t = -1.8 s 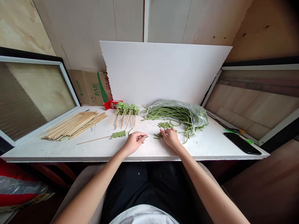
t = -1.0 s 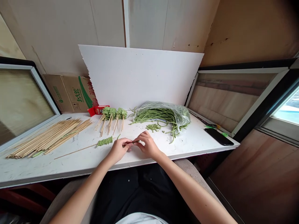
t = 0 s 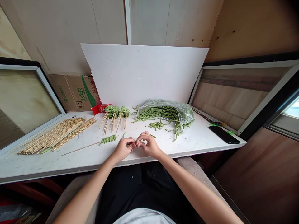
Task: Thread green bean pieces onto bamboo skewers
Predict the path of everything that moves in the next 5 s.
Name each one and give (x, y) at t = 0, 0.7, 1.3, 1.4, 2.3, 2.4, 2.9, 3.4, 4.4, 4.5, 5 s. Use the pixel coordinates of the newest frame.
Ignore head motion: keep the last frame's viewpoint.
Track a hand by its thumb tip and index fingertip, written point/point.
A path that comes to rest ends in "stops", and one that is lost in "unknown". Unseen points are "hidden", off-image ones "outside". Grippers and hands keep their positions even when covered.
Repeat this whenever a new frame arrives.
left hand: (136, 143)/(137, 147) (136, 141)/(138, 141) (139, 144)/(138, 136) (139, 143)/(137, 134) (136, 141)/(135, 136) (135, 140)/(135, 139) (136, 141)/(135, 140) (135, 141)/(135, 138) (137, 142)/(136, 144) (135, 141)/(135, 141) (136, 143)/(135, 147)
right hand: (137, 143)/(136, 144) (153, 128)/(153, 135) (137, 145)/(135, 140) (137, 145)/(135, 141) (137, 140)/(137, 139) (138, 140)/(138, 139) (138, 141)/(137, 139) (136, 142)/(136, 141) (135, 141)/(137, 142) (135, 141)/(136, 141) (139, 142)/(136, 144)

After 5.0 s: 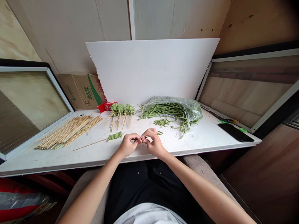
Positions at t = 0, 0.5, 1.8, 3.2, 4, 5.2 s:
left hand: (142, 140)/(141, 143) (144, 139)/(142, 143) (144, 141)/(144, 132) (144, 139)/(144, 143) (144, 138)/(143, 136) (136, 133)/(140, 132)
right hand: (145, 139)/(142, 141) (146, 136)/(144, 139) (145, 139)/(146, 138) (142, 138)/(144, 140) (155, 129)/(157, 130) (146, 134)/(144, 134)

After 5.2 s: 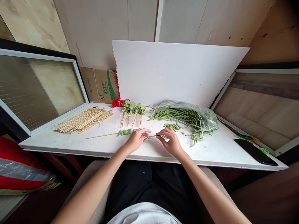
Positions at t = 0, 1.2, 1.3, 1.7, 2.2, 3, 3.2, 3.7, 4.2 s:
long green bean: (151, 136) (151, 141) (152, 141) (146, 138) (145, 136) (148, 143) (149, 139) stops
left hand: (148, 133)/(151, 132) (151, 140)/(153, 144) (151, 141)/(153, 144) (152, 137)/(152, 139) (150, 135)/(150, 135) (155, 140)/(153, 134) (151, 132)/(152, 136) (154, 138)/(154, 138) (152, 139)/(153, 143)
right hand: (158, 136)/(155, 135) (155, 140)/(154, 143) (154, 139)/(154, 143) (157, 135)/(157, 137) (163, 133)/(163, 134) (154, 140)/(151, 139) (157, 137)/(154, 137) (156, 138)/(153, 137) (156, 141)/(153, 142)

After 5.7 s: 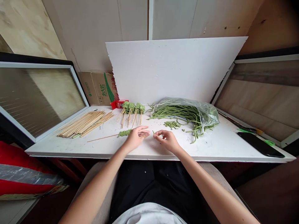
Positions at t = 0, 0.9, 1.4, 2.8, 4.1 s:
bamboo skewer with green bean pieces: (114, 136) (116, 132) (135, 128) (140, 129) (140, 130)
short green bean piece: (153, 133) (159, 127) (163, 125) (163, 124) (159, 127)
left hand: (149, 134)/(149, 128) (110, 134)/(110, 135) (128, 130)/(128, 131) (132, 131)/(133, 132) (132, 131)/(133, 132)
right hand: (154, 135)/(154, 136) (161, 130)/(159, 131) (165, 126)/(163, 127) stops

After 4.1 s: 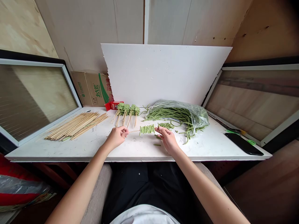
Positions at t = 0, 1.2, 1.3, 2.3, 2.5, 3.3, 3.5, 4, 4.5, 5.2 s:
short green bean piece: (157, 145) (157, 145) (157, 145) (157, 145) (157, 145) (157, 145) (157, 145) (157, 145) (158, 145) (159, 128)
right hand: (161, 127)/(158, 128) (158, 129)/(157, 130) (158, 129)/(157, 130) (160, 128)/(159, 129) (159, 129)/(158, 130) (158, 129)/(157, 130) (158, 128)/(158, 128) (161, 128)/(157, 128) (157, 145)/(159, 144) (162, 127)/(159, 129)

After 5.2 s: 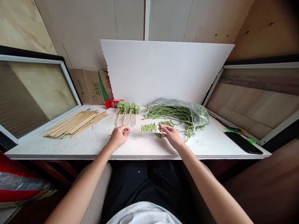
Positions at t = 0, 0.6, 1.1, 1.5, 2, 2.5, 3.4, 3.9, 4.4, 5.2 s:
right hand: (162, 126)/(159, 127) (161, 127)/(159, 128) (161, 127)/(160, 128) (161, 127)/(160, 128) (160, 128)/(159, 128) (162, 127)/(160, 127) (160, 127)/(159, 128) (159, 128)/(158, 129) (158, 129)/(157, 130) (157, 130)/(156, 132)

